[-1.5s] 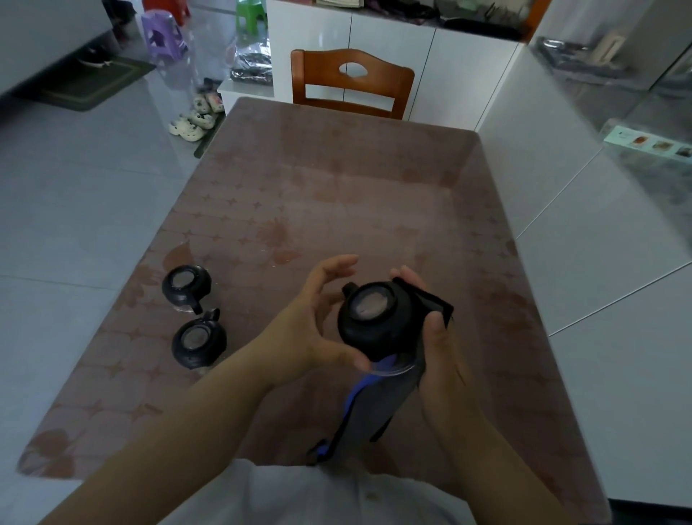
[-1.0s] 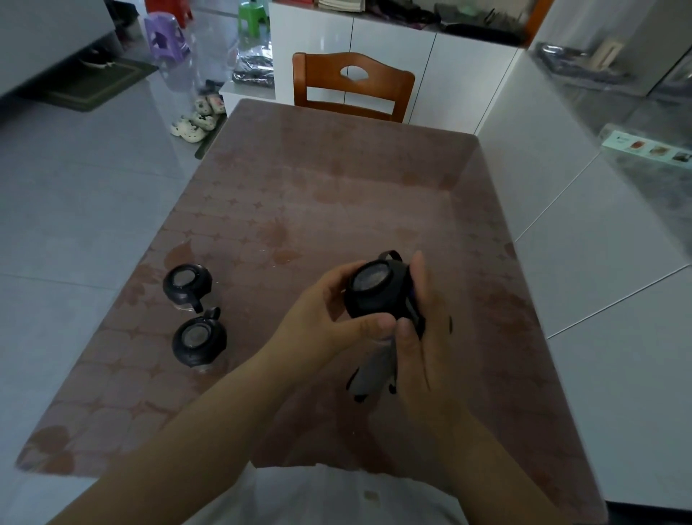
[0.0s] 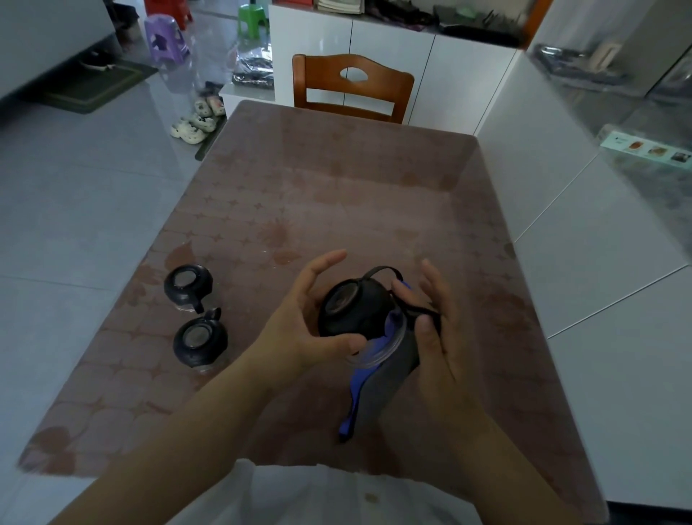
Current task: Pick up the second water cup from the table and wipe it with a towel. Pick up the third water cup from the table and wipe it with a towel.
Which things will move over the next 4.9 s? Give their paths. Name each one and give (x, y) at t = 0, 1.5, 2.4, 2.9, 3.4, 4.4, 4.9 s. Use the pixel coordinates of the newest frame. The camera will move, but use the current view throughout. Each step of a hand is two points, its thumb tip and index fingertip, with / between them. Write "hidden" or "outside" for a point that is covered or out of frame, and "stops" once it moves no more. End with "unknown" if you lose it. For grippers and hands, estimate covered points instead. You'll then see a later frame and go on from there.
clear cup with black top: (359, 317) (361, 319) (350, 313) (390, 297) (384, 301) (338, 302) (338, 302)
clear cup with black top: (201, 343) (201, 343) (201, 343) (201, 343) (201, 343) (201, 343) (259, 318)
blue and gray towel: (381, 370) (387, 323) (407, 396) (442, 431) (430, 426) (334, 383) (335, 359)
left hand: (373, 344)/(353, 254) (376, 350)/(358, 255) (360, 341)/(338, 265) (391, 326)/(374, 274) (386, 330)/(359, 276) (233, 356)/(167, 321) (289, 335)/(252, 298)
right hand: (421, 310)/(410, 263) (391, 301)/(381, 254) (443, 354)/(456, 325) (495, 400)/(499, 380) (464, 377)/(461, 357) (345, 342)/(337, 328) (365, 301)/(363, 293)

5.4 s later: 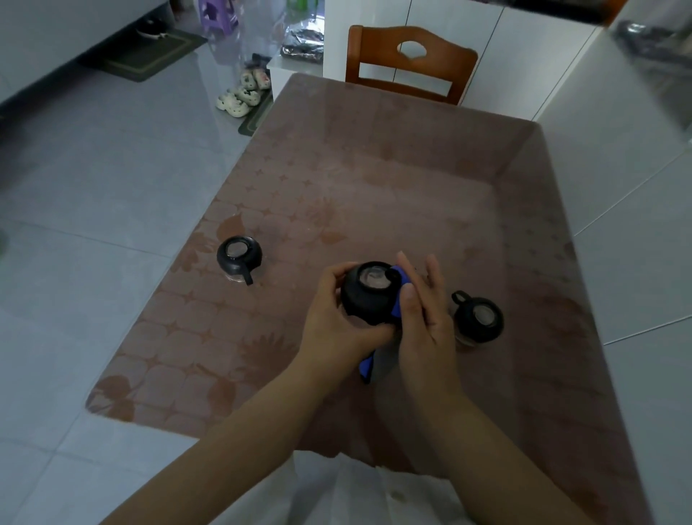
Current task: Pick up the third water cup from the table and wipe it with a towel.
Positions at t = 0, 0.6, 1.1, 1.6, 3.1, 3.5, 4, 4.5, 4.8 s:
clear cup with black top: (371, 294) (392, 288) (414, 282) (416, 282) (414, 270) (431, 287) (430, 278) (419, 295) (417, 295)
blue and gray towel: (391, 330) (424, 303) (431, 327) (439, 321) (447, 284) (463, 307) (458, 295) (444, 319) (443, 321)
left hand: (397, 325)/(368, 271) (414, 310)/(393, 268) (425, 296)/(407, 262) (439, 305)/(411, 262) (440, 317)/(410, 249) (447, 330)/(413, 256) (441, 310)/(417, 247) (434, 327)/(435, 256) (430, 326)/(427, 258)
right hand: (404, 283)/(394, 256) (414, 296)/(401, 256) (472, 277)/(484, 238) (453, 277)/(483, 236) (450, 261)/(448, 213) (480, 257)/(458, 230) (462, 266)/(473, 237) (442, 276)/(439, 255) (460, 273)/(442, 255)

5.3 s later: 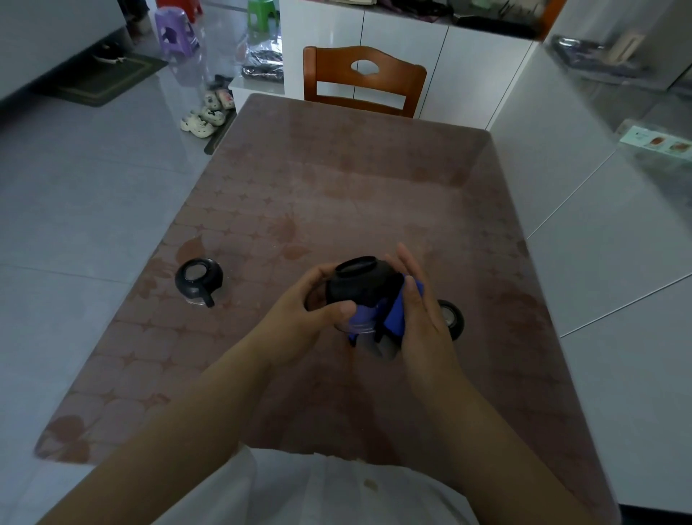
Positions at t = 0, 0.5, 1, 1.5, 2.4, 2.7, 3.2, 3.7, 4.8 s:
clear cup with black top: (361, 292) (359, 288) (369, 286) (344, 296) (360, 324) (351, 317) (356, 323) (346, 309) (356, 308)
blue and gray towel: (390, 323) (382, 321) (387, 321) (401, 308) (406, 326) (406, 316) (405, 331) (388, 323) (389, 333)
left hand: (361, 314)/(354, 276) (360, 307)/(355, 276) (365, 302)/(366, 272) (353, 307)/(349, 271) (374, 352)/(367, 299) (363, 340)/(362, 294) (362, 340)/(365, 293) (348, 323)/(349, 288) (371, 328)/(369, 286)
right hand: (402, 280)/(394, 244) (376, 298)/(400, 242) (357, 319)/(426, 247) (412, 294)/(425, 250) (395, 285)/(397, 262) (429, 272)/(409, 246) (403, 284)/(392, 267) (383, 280)/(378, 258) (386, 312)/(395, 251)

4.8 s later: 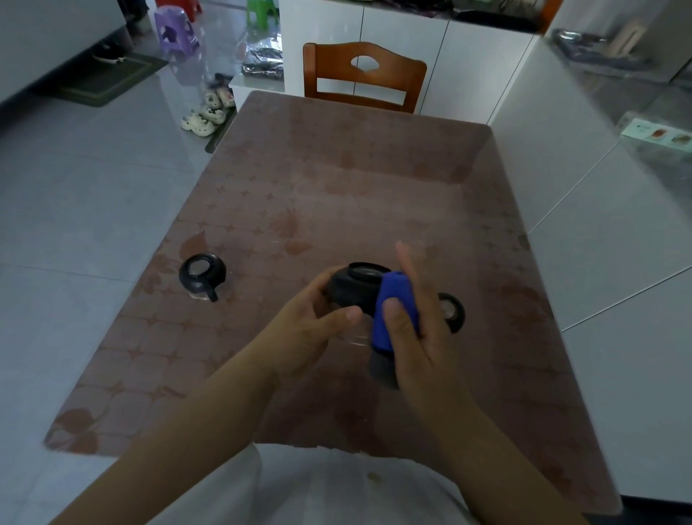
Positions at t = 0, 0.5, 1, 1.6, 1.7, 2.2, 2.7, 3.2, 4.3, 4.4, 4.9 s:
clear cup with black top: (358, 298) (368, 295) (376, 288) (362, 295) (363, 295) (362, 294) (372, 295) (383, 313) (371, 328) (368, 329) (362, 298)
blue and gray towel: (390, 319) (401, 325) (407, 323) (412, 309) (397, 316) (410, 320) (423, 315) (420, 332) (420, 320) (405, 326) (417, 317)
left hand: (373, 316)/(370, 277) (371, 304)/(375, 275) (375, 322)/(371, 268) (384, 329)/(370, 264) (397, 338)/(377, 268) (386, 325)/(370, 265) (375, 323)/(378, 265) (385, 341)/(385, 282) (366, 366)/(372, 300) (367, 365)/(374, 298) (362, 317)/(361, 279)
right hand: (387, 299)/(395, 240) (415, 290)/(398, 247) (407, 288)/(418, 242) (416, 279)/(423, 234) (397, 289)/(379, 240) (414, 292)/(449, 232) (406, 253)/(375, 232) (404, 274)/(384, 257) (418, 271)/(402, 245) (393, 281)/(381, 249) (428, 275)/(415, 257)

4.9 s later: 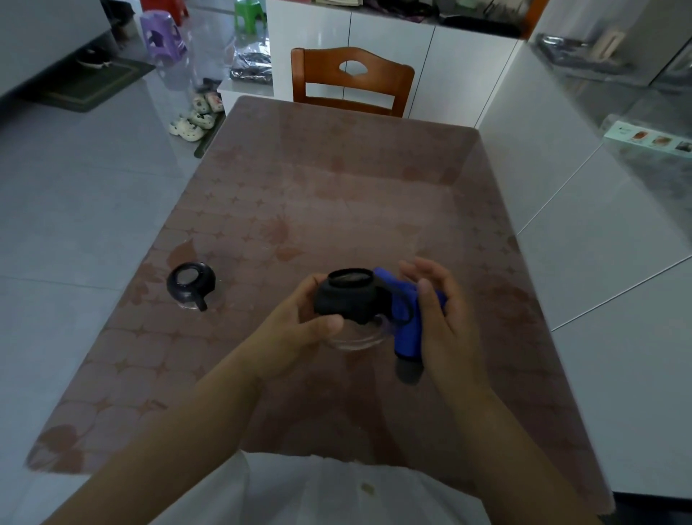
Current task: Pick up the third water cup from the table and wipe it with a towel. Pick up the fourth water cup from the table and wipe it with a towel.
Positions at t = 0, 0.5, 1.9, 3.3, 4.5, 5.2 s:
clear cup with black top: (354, 306) (372, 304) (318, 318) (325, 302) stops
clear cup with black top: (191, 285) (191, 285) (191, 285) (191, 285) (231, 286) (246, 284)
blue and gray towel: (409, 324) (398, 339) (396, 402) (320, 386) stops
left hand: (353, 327)/(352, 287) (381, 318)/(375, 281) (330, 334)/(314, 289) (210, 290)/(136, 272) (243, 311)/(231, 265) (265, 299)/(244, 276)
right hand: (419, 281)/(405, 263) (406, 278)/(402, 255) (414, 334)/(399, 335) (333, 322)/(321, 326) (347, 324)/(334, 329) (349, 321)/(333, 326)

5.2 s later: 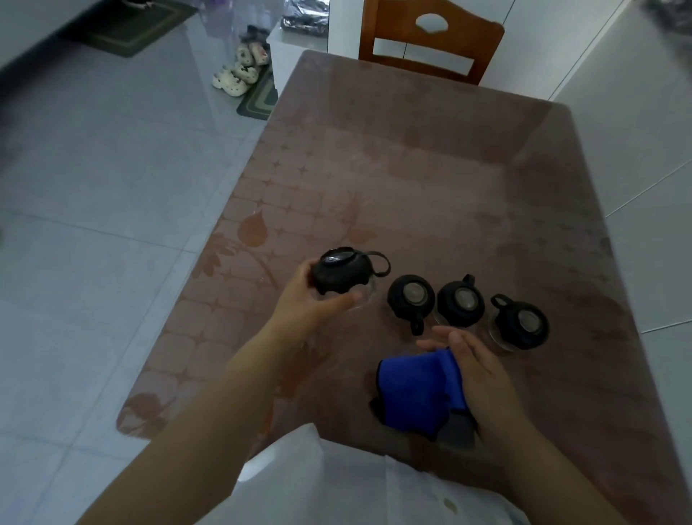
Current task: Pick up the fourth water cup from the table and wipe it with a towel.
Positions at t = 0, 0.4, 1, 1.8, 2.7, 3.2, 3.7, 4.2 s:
clear cup with black top: (343, 275) (391, 299) (433, 308) (438, 301) (465, 308) (478, 316) (484, 307) (483, 313)
blue and gray towel: (421, 395) (434, 340) (435, 349) (464, 336) (500, 338) (516, 344) (504, 359) (522, 352)
left hand: (360, 293)/(336, 264) (417, 324)/(374, 278) (417, 322)/(405, 280) (461, 337)/(434, 275) (485, 332)/(441, 258) (486, 344)/(460, 273) (492, 340)/(448, 264) (499, 348)/(451, 280)
right hand: (451, 328)/(429, 330) (469, 283)/(452, 279) (479, 289)/(455, 277) (479, 296)/(483, 266) (526, 296)/(526, 260) (535, 294)/(531, 265) (547, 287)/(513, 261) (516, 302)/(502, 270)

